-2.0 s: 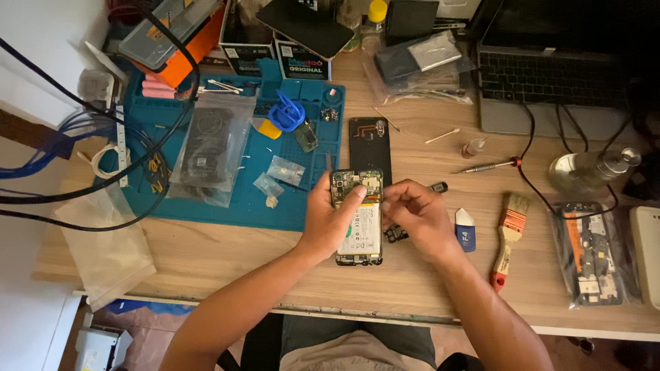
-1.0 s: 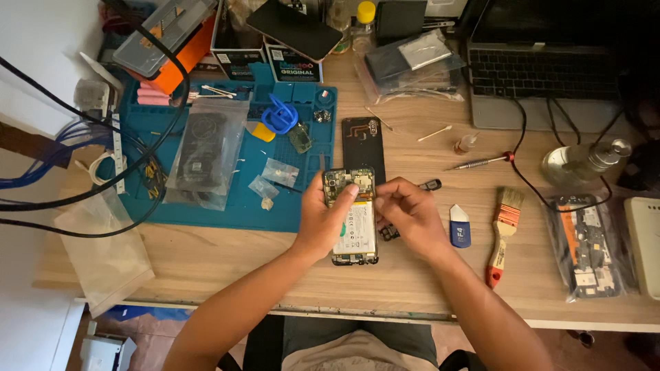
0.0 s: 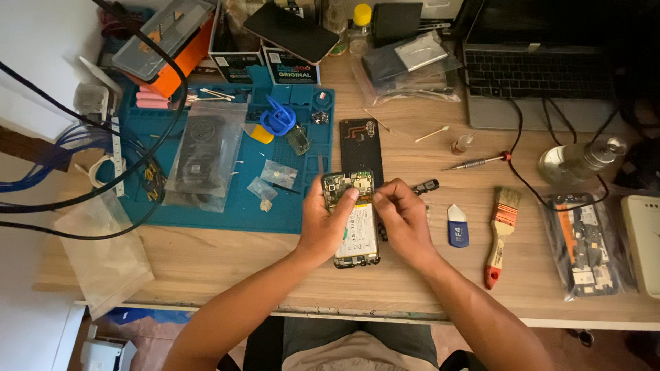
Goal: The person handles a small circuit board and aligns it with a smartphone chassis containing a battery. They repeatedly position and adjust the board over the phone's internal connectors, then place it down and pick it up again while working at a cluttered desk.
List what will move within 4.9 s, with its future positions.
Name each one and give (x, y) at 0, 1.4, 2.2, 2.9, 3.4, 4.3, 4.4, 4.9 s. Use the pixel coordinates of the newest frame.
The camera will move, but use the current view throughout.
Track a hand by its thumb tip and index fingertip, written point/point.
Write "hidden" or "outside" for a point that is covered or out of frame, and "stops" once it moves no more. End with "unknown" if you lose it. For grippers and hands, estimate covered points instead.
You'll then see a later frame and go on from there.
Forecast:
open smartphone chassis with battery and circuit board: (352, 220) (354, 223) (359, 228) stops
left hand: (354, 191)/(352, 186) (360, 198)/(354, 194) (366, 205)/(361, 197) (370, 211)/(364, 206) (368, 209)/(362, 204) (371, 212)/(364, 208) (369, 210)/(360, 202) (369, 205)/(366, 199)
right hand: (378, 196)/(374, 203) (375, 198)/(374, 201) (383, 200)/(383, 200) (385, 204)/(389, 206) (384, 203)/(386, 205) (386, 206)/(396, 208) (385, 204)/(389, 206) (387, 198)/(388, 205)

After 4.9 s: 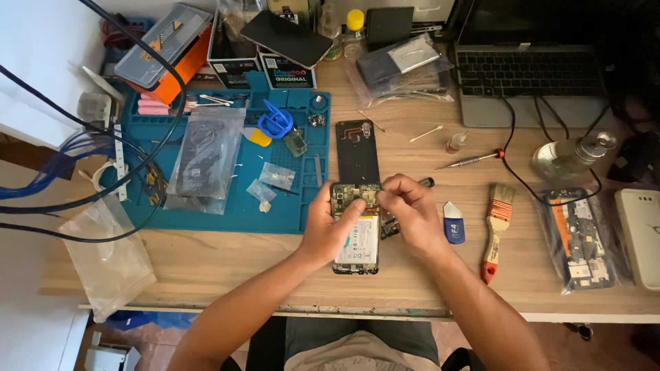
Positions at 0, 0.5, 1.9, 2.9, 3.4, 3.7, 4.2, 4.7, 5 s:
open smartphone chassis with battery and circuit board: (356, 228) (350, 225) (352, 227) (356, 230) (360, 237) (362, 239) (361, 238) (362, 241) (356, 232)
left hand: (362, 202)/(359, 196) (357, 196)/(353, 194) (362, 202)/(356, 196) (365, 209)/(362, 203) (370, 219)/(371, 206) (374, 220)/(373, 212) (371, 215)/(366, 216) (376, 215)/(371, 217) (362, 204)/(359, 197)
right hand: (381, 195)/(382, 202) (370, 203)/(372, 198) (373, 198)/(372, 195) (381, 205)/(383, 202) (376, 205)/(376, 201) (378, 203)/(379, 202) (368, 208)/(366, 194) (370, 206)/(372, 201) (372, 199)/(368, 183)

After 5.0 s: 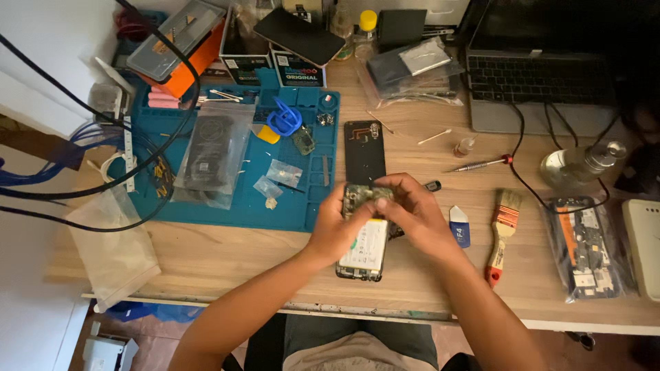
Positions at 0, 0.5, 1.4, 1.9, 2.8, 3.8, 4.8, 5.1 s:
open smartphone chassis with battery and circuit board: (364, 232) (362, 216) (382, 236) (377, 236) (378, 236) (378, 237) (377, 227) (373, 216)
left hand: (372, 204)/(369, 197) (337, 176)/(351, 171) (369, 199)/(376, 197) (366, 201)/(374, 198) (371, 200)/(374, 195) (371, 207)/(372, 198) (359, 189)/(362, 184) (350, 182)/(354, 177)
right hand: (382, 199)/(377, 184) (376, 207)/(372, 189) (380, 204)/(379, 194) (377, 205)/(376, 196) (378, 207)/(375, 190) (378, 209)/(376, 195) (385, 193)/(388, 164) (381, 193)/(380, 171)

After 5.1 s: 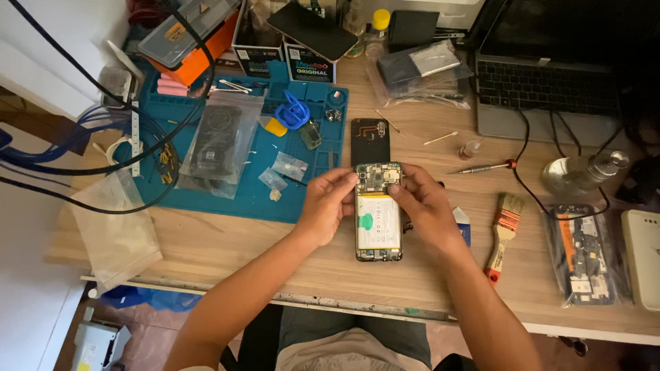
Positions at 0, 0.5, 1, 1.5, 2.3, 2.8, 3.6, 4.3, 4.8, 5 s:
open smartphone chassis with battery and circuit board: (378, 211) (376, 210) (371, 212) (370, 209) (373, 212) (371, 212) (372, 226) (371, 228) (368, 218) (368, 217)
left hand: (357, 177)/(361, 172) (362, 188)/(366, 173) (365, 193)/(361, 180) (372, 200)/(371, 183) (372, 203)/(375, 189) (371, 202)/(373, 188) (374, 216)/(384, 204) (373, 215)/(381, 207) (371, 205)/(375, 192) (371, 205)/(374, 193)
right hand: (389, 188)/(388, 167) (384, 188)/(386, 164) (379, 192)/(384, 165) (393, 186)/(404, 157) (382, 198)/(379, 194) (383, 198)/(377, 193) (383, 207)/(382, 189) (384, 208)/(384, 178) (407, 185)/(398, 166) (401, 199)/(392, 172)

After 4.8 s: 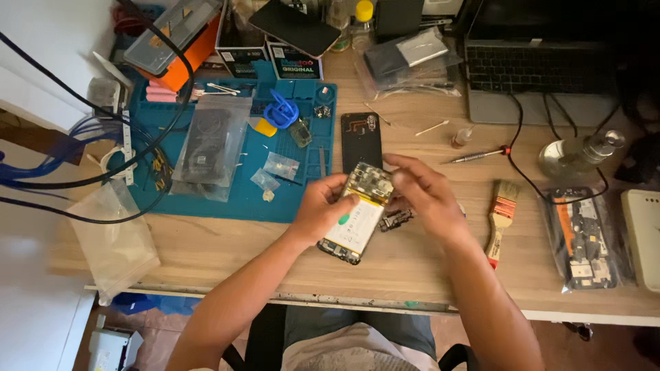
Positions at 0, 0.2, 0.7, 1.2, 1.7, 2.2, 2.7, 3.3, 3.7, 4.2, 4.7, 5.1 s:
open smartphone chassis with battery and circuit board: (357, 213) (357, 212) (357, 212) (358, 216) (359, 217) (357, 218) (355, 217) (356, 217) (355, 217) (306, 172) (309, 173) (312, 175)
left hand: (360, 200)/(363, 187) (359, 200)/(362, 188) (359, 201)/(361, 188) (360, 203)/(365, 193) (362, 207)/(368, 197) (362, 206)/(365, 194) (359, 206)/(365, 193) (358, 205)/(363, 194) (356, 205)/(361, 192) (298, 155)/(300, 150) (300, 156)/(301, 152) (304, 158)/(305, 153)
right hand: (393, 178)/(384, 160) (388, 192)/(378, 166) (381, 198)/(377, 166) (382, 208)/(376, 175) (385, 209)/(377, 177) (385, 208)/(377, 175) (379, 206)/(372, 172) (378, 204)/(373, 170) (378, 205)/(372, 173) (408, 178)/(404, 171) (362, 227)/(366, 223) (369, 223)/(366, 220)

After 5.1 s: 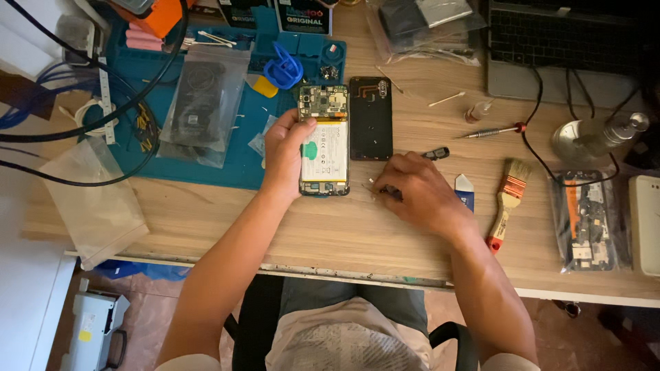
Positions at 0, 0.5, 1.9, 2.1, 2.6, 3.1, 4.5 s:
open smartphone chassis with battery and circuit board: (324, 141) (326, 143) (369, 181) (369, 181) (367, 179) (373, 175) (380, 178)
tiny metal connector bracket: (368, 187) hidden (379, 161) (377, 162) (369, 158) stops
left hand: (316, 121)/(316, 115) (319, 124)/(320, 117) (371, 165)/(377, 159) (371, 163)/(376, 158) (367, 159)/(370, 157) (360, 153)/(365, 155) (361, 152)/(366, 153)
right hand: (381, 197)/(377, 193) (373, 199)/(372, 196) (391, 156)/(388, 158) (387, 159)/(385, 160) (392, 161)/(397, 134) (385, 161)/(397, 119) (372, 162)/(378, 163)

